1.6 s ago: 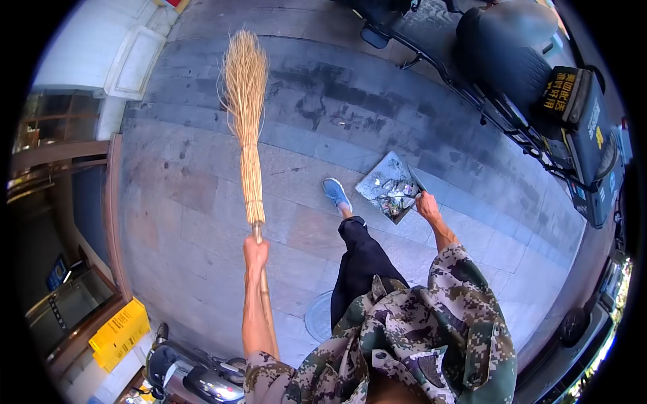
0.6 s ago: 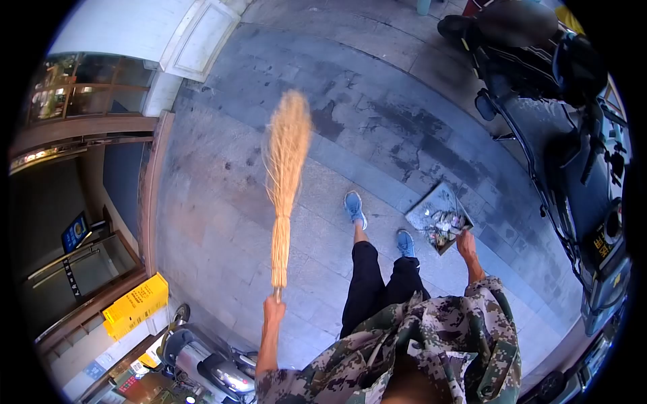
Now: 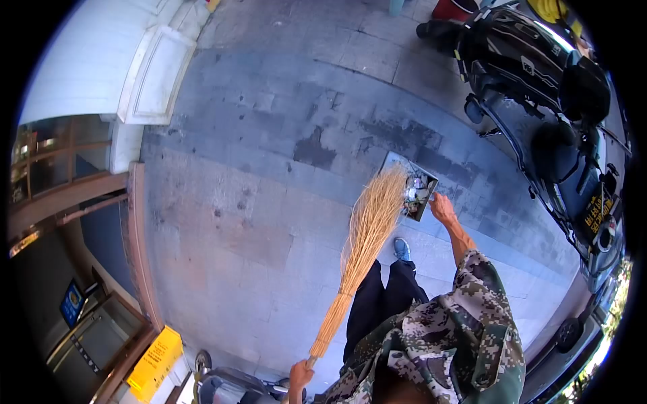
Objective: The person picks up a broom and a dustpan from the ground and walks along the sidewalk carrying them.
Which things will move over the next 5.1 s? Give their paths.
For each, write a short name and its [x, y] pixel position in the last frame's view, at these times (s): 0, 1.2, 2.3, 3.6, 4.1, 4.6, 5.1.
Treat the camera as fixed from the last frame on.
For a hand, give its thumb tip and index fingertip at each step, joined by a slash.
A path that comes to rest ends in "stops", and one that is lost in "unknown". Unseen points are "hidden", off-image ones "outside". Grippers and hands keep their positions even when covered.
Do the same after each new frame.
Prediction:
straw broom with wooden handle: [337, 311] [275, 57] [297, 197] [221, 304] [213, 316] [178, 339] [141, 305]
long-handled metal dustpan: [412, 188] [415, 92] [387, 93] [171, 222] [155, 234] [139, 254] [123, 242]
left hand: [310, 370]/[309, 368] [272, 81]/[272, 85] [270, 255]/[271, 257] [258, 320]/[261, 318] [236, 319]/[240, 319] [188, 338]/[190, 340] [145, 304]/[146, 306]
right hand: [431, 200]/[436, 199] [442, 112]/[447, 114] [408, 105]/[412, 105] [162, 197]/[163, 188] [137, 213]/[136, 204] [125, 236]/[124, 228] [115, 231]/[114, 225]

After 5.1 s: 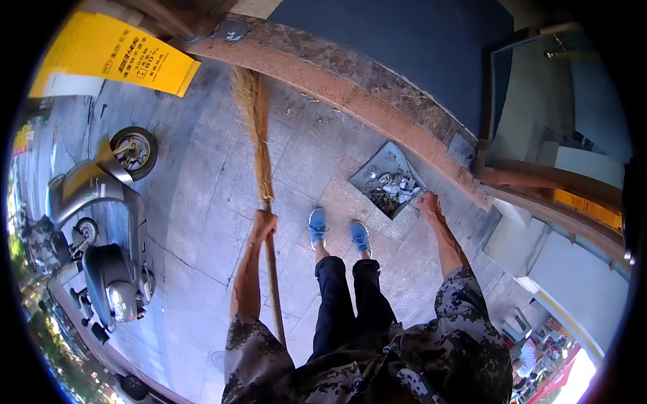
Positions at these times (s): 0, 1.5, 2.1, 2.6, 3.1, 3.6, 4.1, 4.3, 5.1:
straw broom with wooden handle: [265, 182] [357, 293] [363, 299] [312, 371] [221, 398] [138, 292] [121, 250] [160, 226] [173, 164]
long-handled metal dustpan: [388, 180] [452, 195] [445, 215] [432, 255] [381, 304] [216, 272] [218, 228] [253, 216] [328, 196]
left hand: [276, 216]/[275, 223] [328, 352]/[326, 350] [358, 344]/[354, 343] outside outside [153, 317]/[156, 318] [137, 284]/[138, 288] [176, 259]/[177, 261] [172, 209]/[174, 205]
right hand: [418, 197]/[425, 195] [462, 205]/[464, 198] [455, 241]/[459, 233] [458, 272]/[462, 264] [437, 325]/[445, 318] [252, 322]/[257, 313] [278, 293]/[290, 280] [318, 284]/[331, 273] [385, 270]/[399, 262]

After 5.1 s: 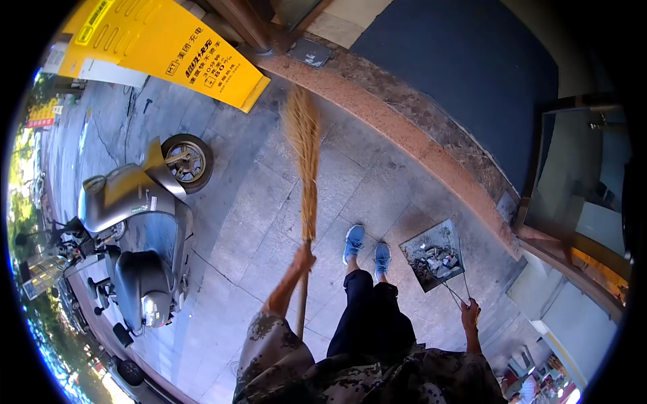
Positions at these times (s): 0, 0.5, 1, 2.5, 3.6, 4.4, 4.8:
straw broom with wooden handle: [308, 214] [291, 210] [449, 341] [506, 337] [497, 340] [493, 332] [486, 361]
long-handled metal dustpan: [433, 256] [445, 258] [501, 313] [532, 319] [532, 318] [534, 313] [528, 319]
left hand: [309, 255]/[308, 250] [292, 257]/[292, 263] [436, 370]/[440, 358] [500, 350]/[499, 353] [493, 357]/[491, 359] [486, 352]/[486, 354] [477, 384]/[475, 383]
right hand: [464, 303]/[470, 299] [480, 304]/[486, 299] [507, 343]/[510, 338] [537, 323]/[538, 322] [537, 323]/[538, 322] [538, 320]/[539, 320] [528, 325]/[529, 324]

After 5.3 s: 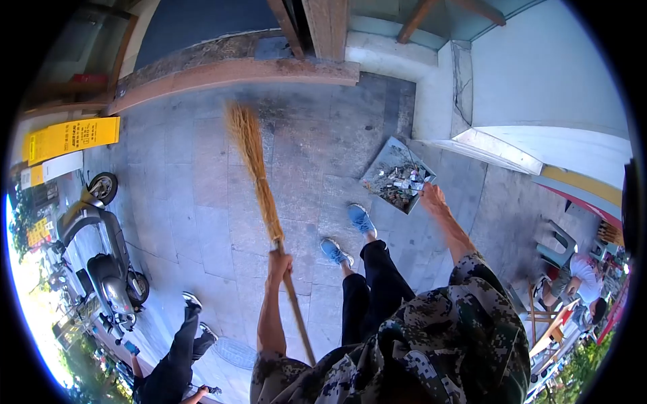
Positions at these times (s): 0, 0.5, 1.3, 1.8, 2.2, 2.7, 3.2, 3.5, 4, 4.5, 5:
straw broom with wooden handle: [270, 216] [301, 289] [320, 302] outside [329, 400] outside outside outside [230, 401] outside [184, 380]
long-handled metal dustpan: [398, 176] [411, 188] [365, 224] [388, 326] [340, 327] [255, 352] [220, 368] [205, 374] [194, 372] [186, 366] [159, 352]
left hand: [290, 257]/[290, 263] [276, 335]/[273, 332] [327, 336]/[326, 333] outside outside outside outside outside outside outside [193, 396]/[194, 394]
right hand: [420, 193]/[425, 190] [433, 207]/[439, 202] [390, 235]/[394, 229] [406, 328]/[412, 321] [344, 329]/[349, 319] [262, 355]/[265, 348] [207, 364]/[207, 360] [197, 375]/[196, 371] [193, 374]/[192, 370] [184, 367]/[184, 363] [160, 357]/[160, 354]

